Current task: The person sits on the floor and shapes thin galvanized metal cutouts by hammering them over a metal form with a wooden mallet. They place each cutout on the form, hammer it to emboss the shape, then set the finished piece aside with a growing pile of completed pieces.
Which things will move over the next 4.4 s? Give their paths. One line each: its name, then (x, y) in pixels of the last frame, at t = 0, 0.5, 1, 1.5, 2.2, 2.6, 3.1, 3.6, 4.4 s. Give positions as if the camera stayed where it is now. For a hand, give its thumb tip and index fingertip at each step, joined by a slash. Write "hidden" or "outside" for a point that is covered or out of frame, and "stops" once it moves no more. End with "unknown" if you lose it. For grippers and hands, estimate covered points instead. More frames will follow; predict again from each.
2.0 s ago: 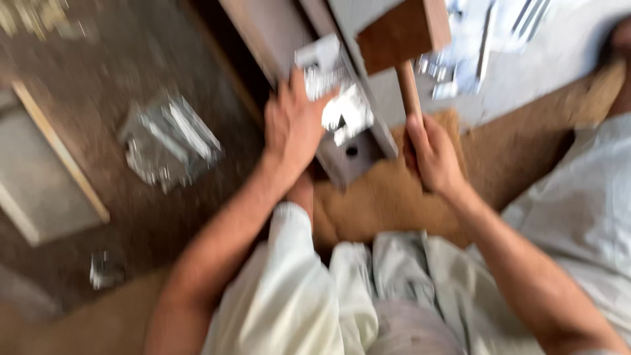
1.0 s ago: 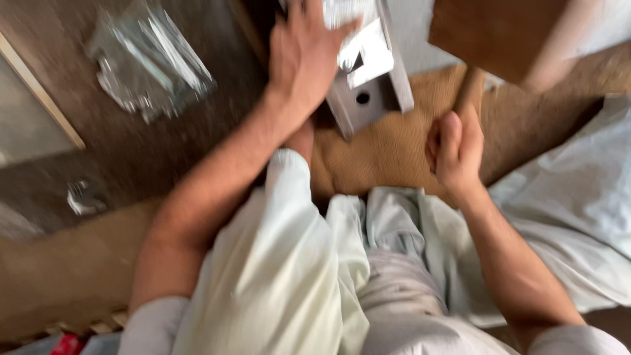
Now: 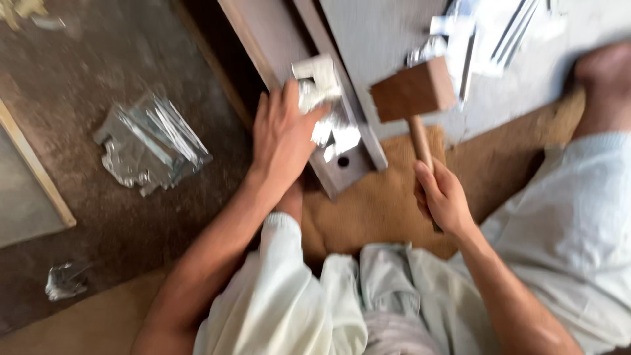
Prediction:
wooden mallet: (415, 110) (493, 67) (517, 44) (553, 56) (426, 141) (390, 131) (409, 79) (376, 34) (402, 74)
galvanized metal cutout: (327, 104) (137, 151) (137, 151) (137, 151) (137, 151) hidden hidden hidden hidden
galvanized metal cutout: (444, 54) (430, 73) (401, 96) (411, 98) (340, 88) (338, 81) (343, 84) (342, 85) (322, 91)
left hand: (310, 139)/(324, 108) (160, 203)/(133, 168) (378, 128)/(379, 46) (393, 135)/(376, 52) (326, 113)/(332, 85) (316, 110)/(333, 85) (328, 101)/(336, 78) (323, 96)/(335, 86) (314, 100)/(310, 94)
right hand: (420, 167)/(418, 180) (454, 93)/(469, 91) (432, 121)/(453, 121) (456, 117)/(473, 122) (407, 186)/(415, 189) (404, 181)/(408, 192) (395, 132)/(397, 145) (379, 107)/(384, 113) (395, 123)/(392, 134)

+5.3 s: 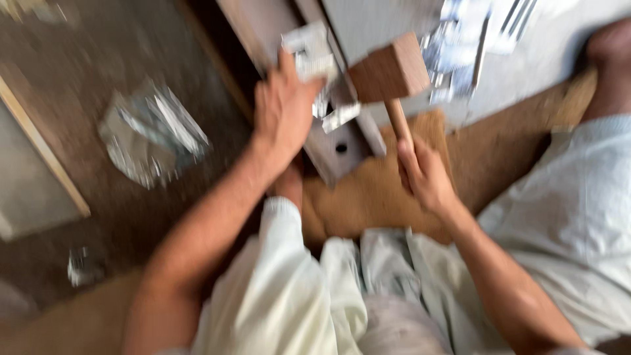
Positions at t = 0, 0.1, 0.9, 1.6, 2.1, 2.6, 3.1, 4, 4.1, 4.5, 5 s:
wooden mallet: (391, 91) (405, 83) (403, 78) (396, 97) (372, 157) (418, 130) (408, 68) (424, 97) (392, 100) (417, 47) (393, 49)
galvanized metal cutout: (319, 75) (323, 78) (324, 83) (319, 48) (345, 103) (325, 76) (325, 81) (323, 90) stops
left hand: (317, 87)/(319, 74) (315, 88)/(319, 73) (313, 113)/(323, 82) (366, 79)/(353, 58) (414, 69)/(423, 74) (318, 118)/(328, 62) (319, 121)/(325, 79) (319, 94)/(322, 86) (317, 94)/(326, 87) (318, 119)/(327, 92) (319, 114)/(326, 90)
right hand: (406, 145)/(403, 162) (410, 138)/(404, 156) (420, 119)/(403, 149) (406, 146)/(400, 170) (374, 202)/(379, 210) (412, 203)/(408, 205) (417, 147)/(408, 157) (424, 159)/(420, 173) (408, 168)/(409, 184) (417, 132)/(411, 151) (402, 139)/(401, 153)

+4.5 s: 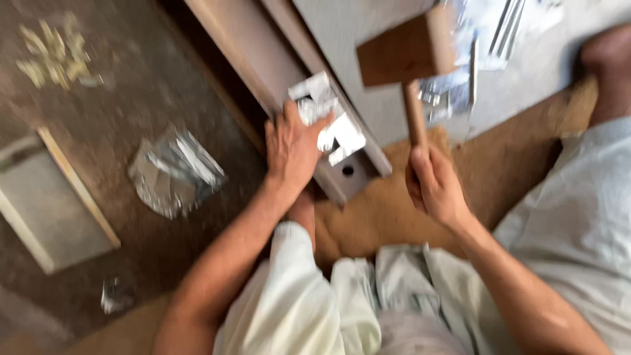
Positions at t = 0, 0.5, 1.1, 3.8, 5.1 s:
wooden mallet: (408, 71) (386, 75) (426, 117) outside (383, 80)
galvanized metal cutout: hidden hidden hidden (394, 74) (326, 108)
left hand: (323, 144)/(329, 119) (323, 140)/(328, 117) (329, 128)/(326, 118) unknown
right hand: (417, 149)/(414, 167) (404, 156)/(404, 170) (426, 191)/(424, 202) (425, 87)/(435, 84) (398, 148)/(398, 159)

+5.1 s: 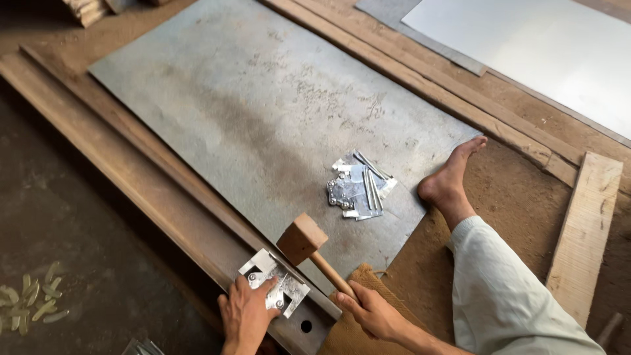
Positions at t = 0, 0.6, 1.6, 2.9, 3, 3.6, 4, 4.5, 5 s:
wooden mallet: (310, 248) (322, 270) (305, 252) (293, 249) (294, 264) (320, 283) (312, 263) (287, 253) (324, 270)
left hand: (277, 313)/(272, 278) (271, 310)/(272, 276) (273, 310)/(272, 276) (273, 310)/(274, 278) (274, 310)/(273, 282) (266, 321)/(269, 286) (268, 322)/(268, 289) (272, 319)/(272, 288) (275, 302)/(275, 287)
right hand: (339, 294)/(345, 306) (356, 312)/(358, 317) (334, 296)/(340, 308) (329, 292)/(337, 302) (333, 301)/(345, 310) (358, 327)/(369, 338) (343, 309)/(354, 318) (328, 298)/(341, 303) (359, 318)/(374, 326)

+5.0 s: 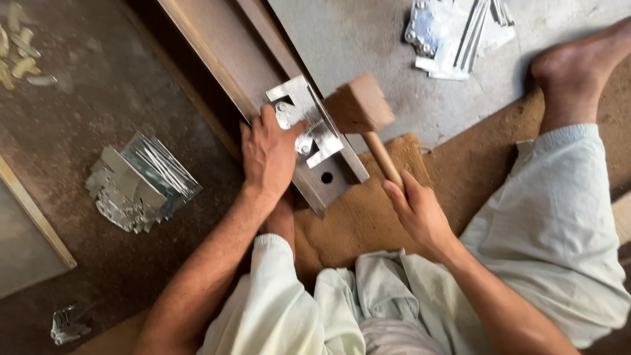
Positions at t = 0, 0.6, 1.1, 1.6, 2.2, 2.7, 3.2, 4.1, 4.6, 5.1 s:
wooden mallet: (365, 122) (378, 93) (348, 96) (376, 135) (423, 95) (330, 129) (315, 112) hidden hidden hidden
galvanized metal cutout: (305, 120) (305, 124) (305, 126) (301, 124) (242, 148) (250, 156) (249, 155) (238, 171) (242, 176) (243, 168)
left hand: (297, 139)/(300, 123) (304, 134)/(304, 128) (301, 134)/(304, 128) (303, 131)/(305, 121) (251, 137)/(239, 148) (258, 150)/(242, 158) (258, 148)/(241, 157) (256, 149)/(242, 153) (259, 155)/(243, 150) (251, 153)/(250, 140)
right hand: (386, 185)/(396, 196) (387, 167)/(387, 181) (379, 165)/(379, 179) (396, 198)/(400, 211) (411, 155)/(398, 175) (365, 170)/(366, 197) (359, 152)/(359, 179) unknown

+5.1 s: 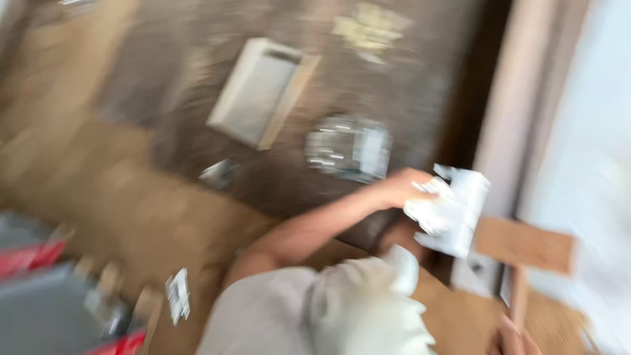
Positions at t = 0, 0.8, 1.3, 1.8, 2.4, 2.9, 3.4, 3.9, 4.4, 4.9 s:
wooden mallet: hidden (569, 249) (590, 269) (599, 324) (568, 295) (529, 308) (517, 336) (517, 336) (535, 331) (592, 332)
galvanized metal cutout: (450, 210) (502, 238) (503, 239) (505, 239) (503, 240) (509, 225) (337, 146) stops
galvanized metal cutout: hidden hidden hidden hidden hidden hidden outside (577, 243) (598, 244) (510, 232)
left hand: (450, 205)/(451, 197) (483, 235)/(494, 238) (478, 243)/(496, 240) (477, 242)/(495, 241) (483, 246)/(492, 243) (476, 236)/(500, 223) (328, 171)/(333, 152) (527, 232)/(559, 211) (561, 223)/(620, 222) (477, 232)/(506, 225)

